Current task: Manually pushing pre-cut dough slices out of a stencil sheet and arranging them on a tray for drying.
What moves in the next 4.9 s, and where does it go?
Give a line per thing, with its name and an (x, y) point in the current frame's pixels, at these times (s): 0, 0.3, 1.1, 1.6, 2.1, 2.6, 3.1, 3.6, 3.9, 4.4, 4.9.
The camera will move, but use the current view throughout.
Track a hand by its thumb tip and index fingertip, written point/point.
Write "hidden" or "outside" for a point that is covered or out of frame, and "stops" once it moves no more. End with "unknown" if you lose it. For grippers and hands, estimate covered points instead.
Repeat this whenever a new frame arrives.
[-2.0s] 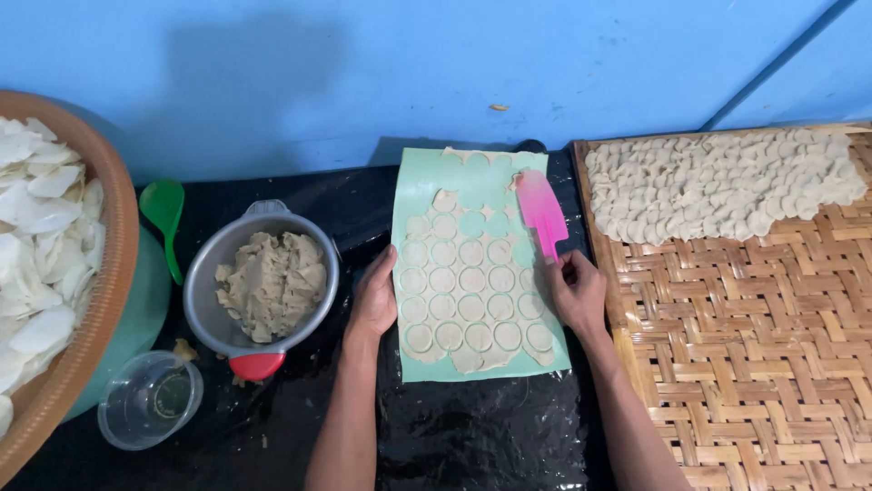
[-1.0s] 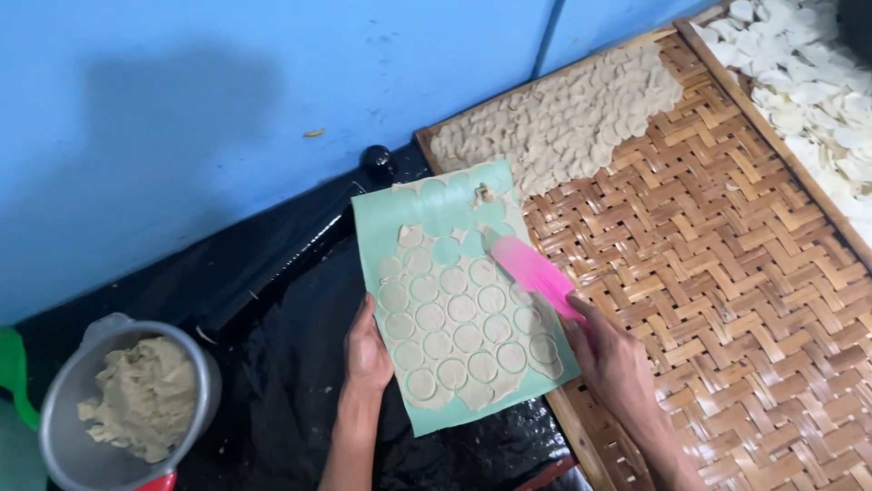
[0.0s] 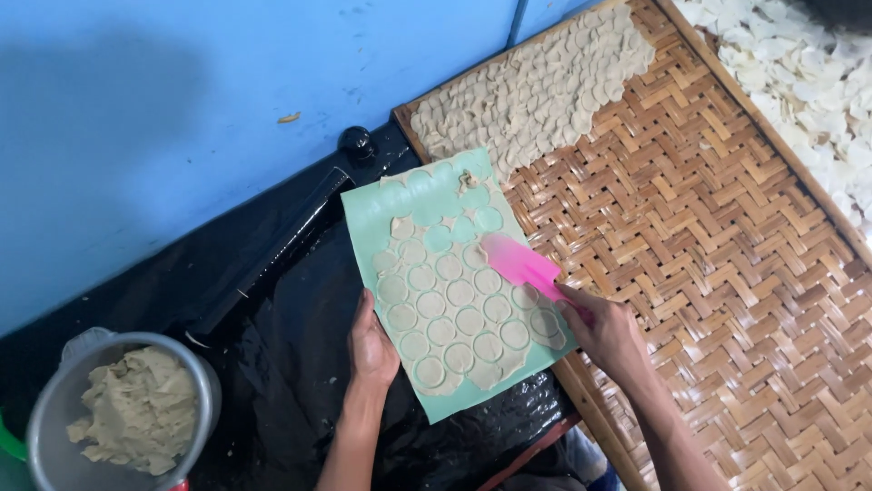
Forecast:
mint green sheet: (454, 284) (445, 289) (427, 317) (424, 316) (408, 304) (390, 305) (393, 306) (391, 305) (391, 304) (399, 304) (401, 307)
pink spatula: (526, 269) (511, 274) (498, 217) (493, 214) (504, 228) (439, 293) (436, 295) (430, 296) (426, 299) (482, 240) (503, 222)
round dough slice: (476, 256) (469, 258) (458, 196) (452, 203) (452, 203) (452, 203) (452, 203) (452, 203) (452, 203) hidden hidden
round dough slice: (448, 267) (448, 267) (448, 267) (448, 267) (448, 267) (448, 267) (448, 267) (448, 267) (384, 293) (445, 219) (463, 199)
left hand: (366, 292)/(384, 272) (356, 301)/(377, 281) (336, 346)/(358, 325) (335, 345)/(357, 322) (316, 333)/(335, 310) (305, 331)/(324, 305) stops
right hand: (562, 306)/(562, 288) (552, 315)/(547, 297) (526, 255)/(525, 241) (520, 250)/(522, 238) (531, 275)/(533, 247) (475, 326)/(472, 304) (474, 330)/(469, 304) (471, 327)/(466, 308) (466, 331)/(463, 318) (511, 284)/(512, 269) (525, 262)/(529, 242)

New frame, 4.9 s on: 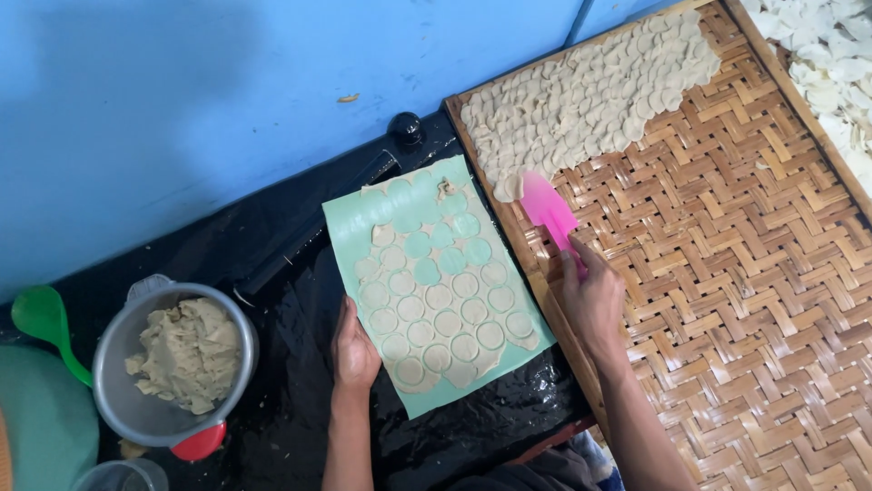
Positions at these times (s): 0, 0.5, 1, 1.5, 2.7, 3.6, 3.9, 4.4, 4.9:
pink spatula: (549, 213) (498, 232) (430, 240) (426, 241) (422, 239) (417, 247) (473, 228) (556, 213) (480, 252)
round dough slice: (383, 235) (383, 235) (383, 235) (383, 235) (383, 235) (357, 234) (428, 204) (527, 185) hidden
right hand: (567, 255)/(572, 236) (529, 279)/(531, 258) (461, 276)/(462, 255) (463, 274)/(464, 256) (462, 275)/(463, 258) (458, 285)/(452, 274) (505, 276)/(503, 260) (572, 257)/(579, 236) (517, 297)/(514, 277)

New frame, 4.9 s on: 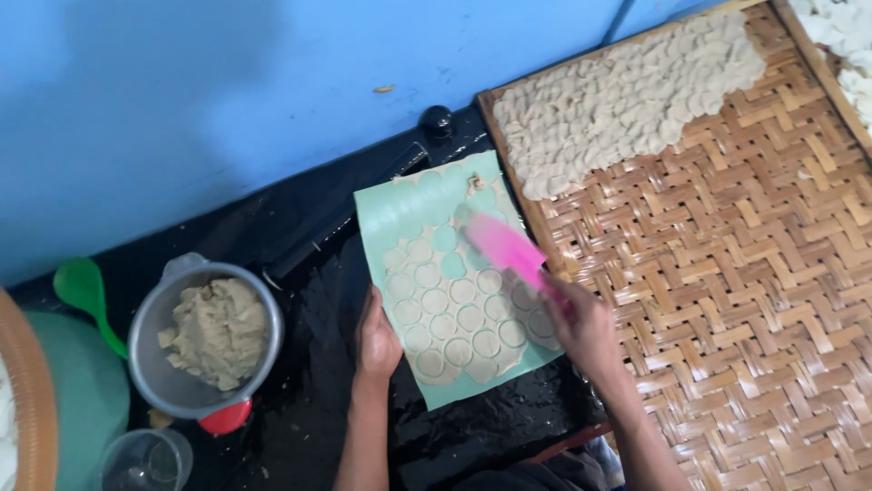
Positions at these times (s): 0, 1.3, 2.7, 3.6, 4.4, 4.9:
pink spatula: (508, 250) (464, 261) (605, 212) (484, 266) (480, 277) (472, 279)
round dough slice: (420, 251) (424, 247) (586, 176) hidden hidden hidden
right hand: (544, 297)/(542, 277) (498, 299)/(499, 280) (616, 260)/(624, 246) (525, 308)/(522, 285) (518, 314)/(516, 292) (513, 314)/(509, 294)

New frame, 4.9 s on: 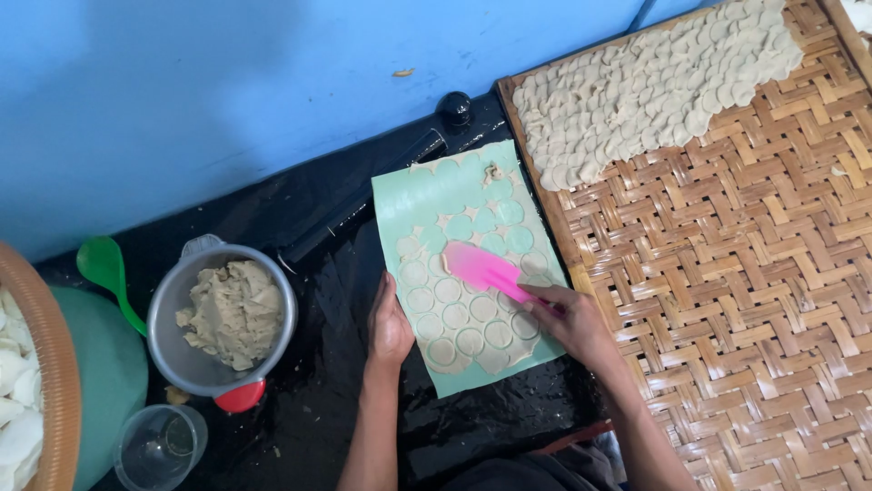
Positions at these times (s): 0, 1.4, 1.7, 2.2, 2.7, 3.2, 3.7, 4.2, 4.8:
pink spatula: (486, 270) (645, 201) (667, 194) (481, 250) (462, 258) (455, 262) (457, 266) (571, 223) (659, 202)
round dough slice: (448, 261) (624, 168) hidden hidden hidden hidden hidden hidden hidden
round dough slice: (416, 274) (416, 274) (416, 274) (416, 274) (416, 274) (410, 252) (411, 246) (543, 189) (644, 163)
left hand: (386, 275)/(406, 256) (391, 270)/(410, 251) (392, 270)/(411, 251) (384, 248)/(406, 230) stops
right hand: (527, 306)/(523, 286) (655, 254)/(663, 237) (670, 256)/(682, 232) (520, 295)/(518, 268) (501, 301)/(499, 275) (494, 302)/(492, 278) (504, 304)/(492, 292) (597, 277)/(592, 258) (667, 253)/(673, 242)

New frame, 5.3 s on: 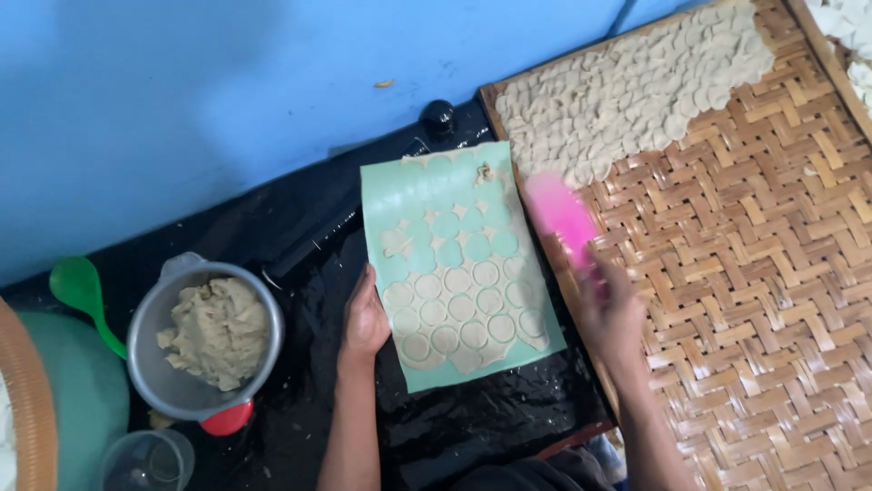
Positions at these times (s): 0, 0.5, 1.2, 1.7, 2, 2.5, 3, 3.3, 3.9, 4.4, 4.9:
mint green sheet: (458, 266) (459, 267) (459, 267) (456, 266) (458, 265) (458, 267) (459, 266) (460, 264) (464, 266) (480, 262) (504, 266)
pink spatula: (565, 221) (445, 257) (421, 268) (441, 268) (453, 258) (456, 251) (436, 252) (435, 254) (641, 204) (642, 201) (665, 208)
round dough slice: (395, 241) (395, 241) (395, 241) (395, 241) (395, 241) (395, 241) (398, 238) (400, 237) (627, 182) (626, 167) hidden
left hand: (369, 266)/(389, 248) (368, 268)/(389, 250) (369, 268)/(391, 249) (368, 267)/(390, 248) (370, 267)/(391, 250) (369, 267)/(391, 249) (369, 266)/(390, 248) (370, 266)/(391, 247) (374, 263)/(394, 245) (387, 259)/(406, 243) (414, 251)/(435, 235)
right hand: (585, 273)/(589, 252) (483, 299)/(481, 275) (473, 306)/(457, 280) (493, 307)/(484, 282) (494, 301)/(487, 276) (496, 296)/(495, 272) (474, 292)/(474, 272) (476, 298)/(470, 284) (644, 257)/(651, 244) (652, 249)/(656, 239) (666, 267)/(676, 247)

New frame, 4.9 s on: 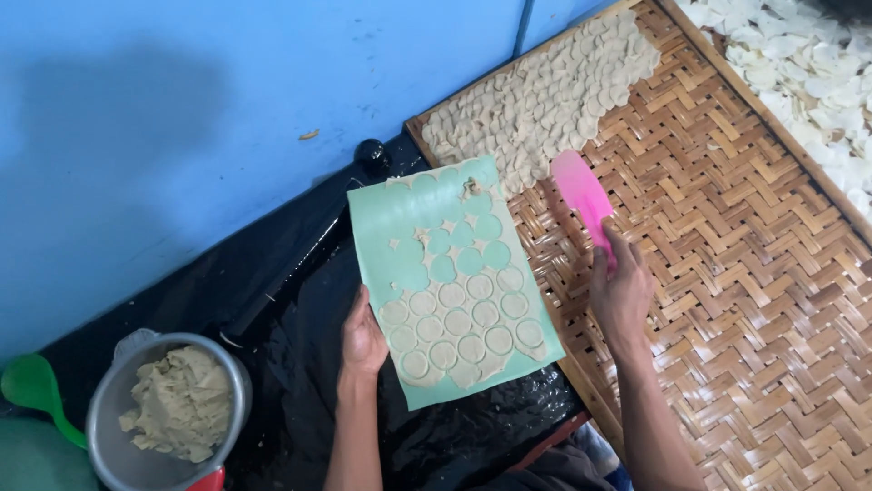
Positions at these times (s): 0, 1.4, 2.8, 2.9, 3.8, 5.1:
pink spatula: (585, 198) (441, 315) (582, 195) (590, 185) (542, 261) (542, 274)
round dough slice: (422, 303) (422, 303) (566, 174) (573, 169) hidden hidden
round dough slice: (510, 278) (510, 278) (510, 278) (510, 278) (510, 278) (504, 257)
right hand: (598, 251)/(603, 231) (488, 349)/(481, 327) (595, 246)/(598, 234) (602, 233)/(607, 221) (578, 305)/(579, 287) (587, 320)/(578, 308)

